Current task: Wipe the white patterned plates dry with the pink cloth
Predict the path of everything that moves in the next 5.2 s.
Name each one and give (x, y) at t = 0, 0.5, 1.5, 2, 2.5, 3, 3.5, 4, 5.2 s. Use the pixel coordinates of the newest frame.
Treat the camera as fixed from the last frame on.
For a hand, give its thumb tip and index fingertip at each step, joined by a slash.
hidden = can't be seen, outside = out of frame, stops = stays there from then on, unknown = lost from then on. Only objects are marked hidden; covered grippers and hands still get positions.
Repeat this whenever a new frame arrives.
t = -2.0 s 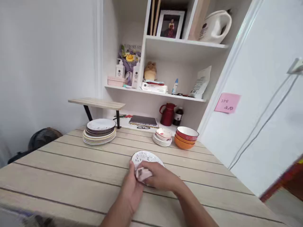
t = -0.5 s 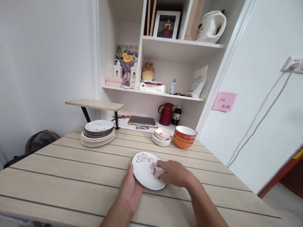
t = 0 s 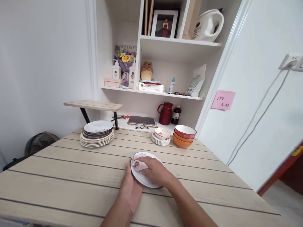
pink cloth: (140, 165) (158, 175) (150, 181) (145, 158) (148, 175) (155, 161) (139, 167) (157, 174) (141, 166)
right hand: (142, 172)/(134, 163) (165, 180)/(158, 178) (158, 185)/(145, 182) (151, 163)/(145, 156) (155, 181)/(146, 176) (163, 165)/(156, 162) (146, 169)/(138, 164) (166, 175)/(157, 177) (144, 168)/(136, 164)

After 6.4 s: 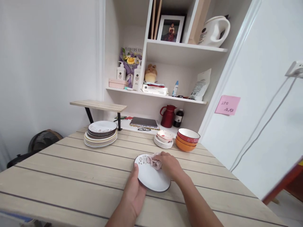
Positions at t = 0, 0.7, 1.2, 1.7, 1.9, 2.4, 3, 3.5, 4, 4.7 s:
white floral plate with dark rim: (152, 173) (151, 172) (151, 172) (150, 170) (151, 171) (142, 164) (158, 179) (141, 164) (150, 158) (158, 159)
pink cloth: (155, 162) (154, 185) (148, 158) (152, 176) (159, 169) (147, 162) (165, 154) (155, 156) (165, 152) (171, 150)
left hand: (140, 163)/(145, 161) (140, 164)/(146, 162) (142, 163)/(142, 158) (143, 164)/(143, 159) (144, 166)/(140, 159) (137, 164)/(133, 157) (150, 169)/(146, 163) (137, 164)/(137, 160) (141, 161)/(134, 152) (151, 166)/(162, 165)
right hand: (161, 163)/(153, 160) (165, 188)/(152, 189) (154, 162)/(149, 157) (165, 189)/(160, 189) (166, 167)/(162, 165) (152, 162)/(161, 144) (161, 160)/(161, 150) (153, 164)/(151, 153) (159, 155)/(159, 150) (168, 156)/(168, 146)

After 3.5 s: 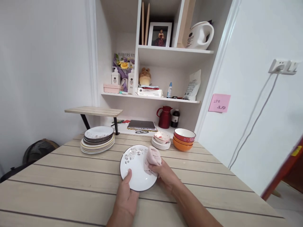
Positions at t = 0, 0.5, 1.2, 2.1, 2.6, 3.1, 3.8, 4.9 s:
white floral plate with dark rim: (139, 168) (147, 161) (156, 162) (156, 161) (159, 167) (148, 164) (136, 160) (148, 168)
pink cloth: (152, 159) (162, 154) (168, 152) (173, 145) (164, 145) (138, 160) (149, 156) (143, 161)
left hand: (135, 169)/(135, 164) (138, 164)/(131, 156) (148, 169)/(160, 168) (154, 166)/(152, 159) (157, 170)/(156, 165) unknown
right hand: (150, 167)/(148, 156) (157, 157)/(157, 153) (165, 157)/(165, 148) (173, 151)/(172, 139) (166, 148)/(162, 143) (142, 163)/(135, 162) (152, 163)/(145, 156) (150, 166)/(139, 163)

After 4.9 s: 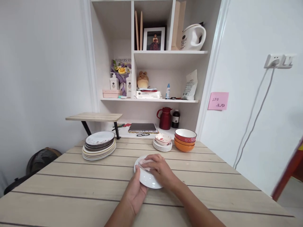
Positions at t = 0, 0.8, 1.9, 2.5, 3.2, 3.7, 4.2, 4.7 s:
white floral plate with dark rim: (150, 172) (155, 173) (118, 160) (149, 165) (152, 160) (155, 157) (152, 159) (146, 168)
pink cloth: (144, 165) (161, 155) (165, 158) (176, 148) (147, 154) (152, 155) (151, 158) (149, 165)
left hand: (140, 165)/(146, 163) (149, 169)/(152, 168) (123, 164)/(123, 164) (152, 179)/(152, 170) (151, 173)/(156, 165) (160, 182)/(162, 173) (147, 167)/(144, 158) (144, 171)/(146, 159)
right hand: (152, 169)/(141, 167) (162, 158)/(157, 154) (165, 153)/(163, 149) (179, 147)/(180, 143) (162, 156)/(156, 156) (162, 158)/(156, 156) (160, 157)/(154, 155) (155, 159)/(148, 162)

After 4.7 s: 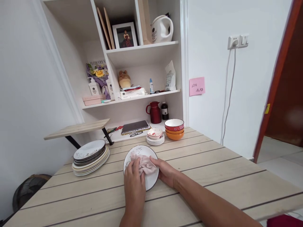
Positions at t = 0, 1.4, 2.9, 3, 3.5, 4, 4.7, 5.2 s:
white floral plate with dark rim: (141, 168) (141, 169) (151, 156) (150, 157) (149, 160) (145, 168) (141, 173) (144, 167)
pink cloth: (144, 165) (150, 169) (151, 166) (150, 166) (148, 166) (143, 166) (149, 162) (153, 167)
left hand: (140, 171)/(140, 159) (142, 172)/(147, 157) (148, 174)/(152, 162) (148, 175)/(149, 161) (144, 169)/(143, 157) (138, 170)/(139, 164) (155, 174)/(150, 156) (160, 182)/(159, 170)
right hand: (148, 157)/(143, 161) (148, 157)/(142, 161) (161, 145)/(152, 149) (160, 145)/(151, 149) (158, 147)/(150, 152) (153, 151)/(147, 159) (151, 152)/(140, 161) (155, 149)/(143, 159)

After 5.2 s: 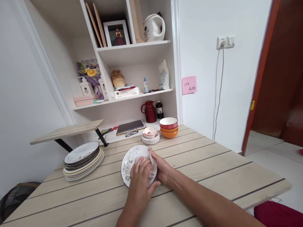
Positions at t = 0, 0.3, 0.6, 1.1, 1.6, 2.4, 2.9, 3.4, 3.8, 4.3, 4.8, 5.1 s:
white floral plate with dark rim: (139, 167) (144, 159) (142, 162) (135, 174) (140, 165) (137, 170) (135, 170) (138, 167) (142, 161) (145, 157) (136, 176) (133, 176)
pink cloth: (149, 166) (146, 163) (134, 163) (134, 161) (149, 159) (131, 161) (143, 158) (147, 159) (151, 161) (141, 158) (127, 162) (133, 158)
left hand: (155, 181)/(154, 169) (148, 174)/(149, 168) (139, 172)/(136, 160) (141, 170)/(134, 157) (153, 174)/(152, 158) (137, 168)/(130, 157) (148, 171)/(143, 153) (155, 172)/(148, 153) (154, 178)/(156, 161) (150, 172)/(144, 155) (135, 168)/(128, 158) (143, 169)/(135, 155)
right hand: (149, 148)/(138, 159) (155, 144)/(143, 151) (151, 149)/(143, 154) (142, 157)/(135, 162) (150, 148)/(140, 155) (144, 154)/(138, 160) (145, 152)/(136, 156) (149, 148)/(137, 156) (153, 144)/(142, 153) (155, 143)/(144, 149) (141, 159)/(135, 164) (141, 158)/(133, 164)

